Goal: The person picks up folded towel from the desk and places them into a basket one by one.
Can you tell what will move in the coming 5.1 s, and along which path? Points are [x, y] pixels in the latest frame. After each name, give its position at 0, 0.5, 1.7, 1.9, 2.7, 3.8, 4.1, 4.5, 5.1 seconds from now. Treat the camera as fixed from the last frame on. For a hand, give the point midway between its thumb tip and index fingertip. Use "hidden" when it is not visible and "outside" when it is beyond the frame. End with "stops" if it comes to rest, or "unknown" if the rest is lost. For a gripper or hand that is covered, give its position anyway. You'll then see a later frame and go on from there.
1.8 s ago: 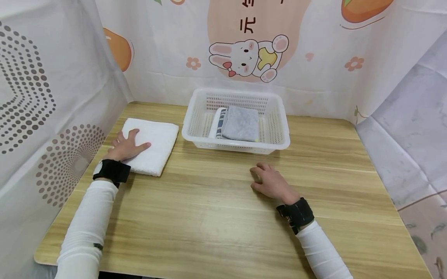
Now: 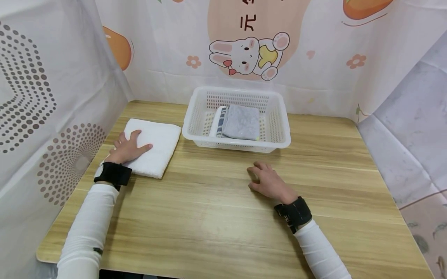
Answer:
folded white towel: [145, 148] hidden [145, 153] [146, 153] hidden [147, 157] stops

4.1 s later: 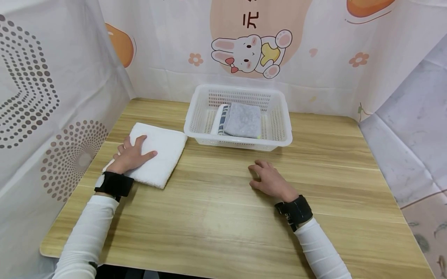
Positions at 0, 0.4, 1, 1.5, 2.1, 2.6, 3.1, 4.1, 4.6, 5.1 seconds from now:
folded white towel: [149, 154] [149, 155] [150, 156] [150, 157] [151, 158] hidden hidden [154, 162] [155, 163] [157, 165]

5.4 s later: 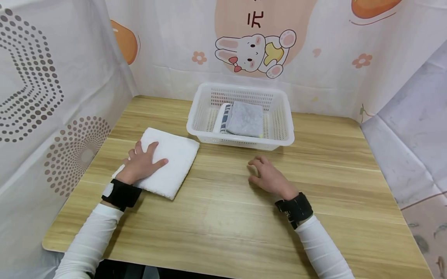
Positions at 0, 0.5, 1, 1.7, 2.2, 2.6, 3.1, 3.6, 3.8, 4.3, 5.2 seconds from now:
folded white towel: [160, 163] [162, 164] [165, 165] [168, 166] [171, 167] [172, 168] [174, 169] [178, 169] [179, 169] [180, 171] [185, 173]
right hand: [254, 172] [255, 173] [250, 170] [248, 169] [247, 171] [243, 173] [240, 176] [240, 178] stops

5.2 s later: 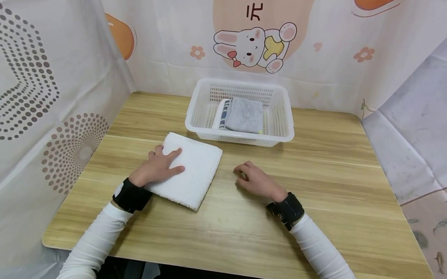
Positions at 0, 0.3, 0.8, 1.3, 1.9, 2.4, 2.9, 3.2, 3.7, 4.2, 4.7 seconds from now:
folded white towel: [184, 170] [186, 171] [187, 172] [186, 172] [188, 173] [190, 174] [193, 174] [196, 175] [199, 175] [202, 176] [204, 176]
left hand: [184, 159] [183, 159] [178, 161] [177, 162] [180, 163] [182, 164] [185, 165] [188, 166] [192, 167] [193, 165] [194, 163]

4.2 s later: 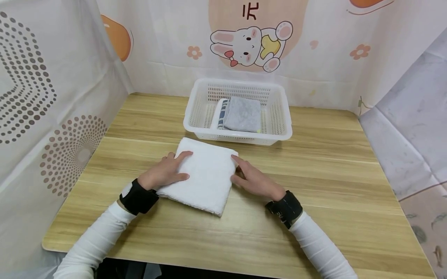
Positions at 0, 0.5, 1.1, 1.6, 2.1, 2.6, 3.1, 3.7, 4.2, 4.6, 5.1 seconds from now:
folded white towel: [201, 176] [203, 175] [205, 176] [207, 176] [208, 176] [211, 177] [213, 177] [217, 178] [217, 179] [217, 179] [218, 183]
left hand: [193, 165] [193, 163] [195, 164] [198, 165] [199, 165] [201, 166] [204, 168] [207, 172] [210, 175] [210, 177] [210, 180]
right hand: [236, 166] [232, 170] [231, 171] [231, 171] [232, 170] [233, 171] [233, 172] [237, 172] [235, 175] [237, 175] [238, 179]

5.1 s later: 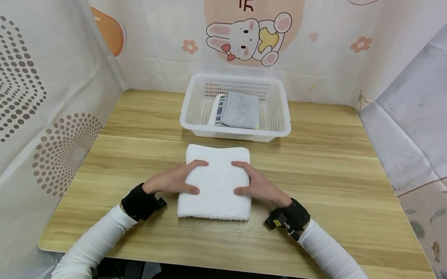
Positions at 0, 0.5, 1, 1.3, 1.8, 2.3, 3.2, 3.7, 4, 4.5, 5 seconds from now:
folded white towel: [216, 181] [218, 180] [220, 178] [223, 176] [225, 170] [225, 168] [230, 156] [232, 148] [232, 142] [234, 132] [236, 125]
left hand: [208, 178] [208, 178] [210, 175] [211, 173] [212, 166] [212, 166] [217, 153] [219, 143] [220, 137] [223, 126] [225, 118]
right hand: [236, 177] [239, 176] [242, 173] [245, 171] [248, 165] [249, 164] [255, 152] [258, 143] [259, 138] [260, 128] [262, 119]

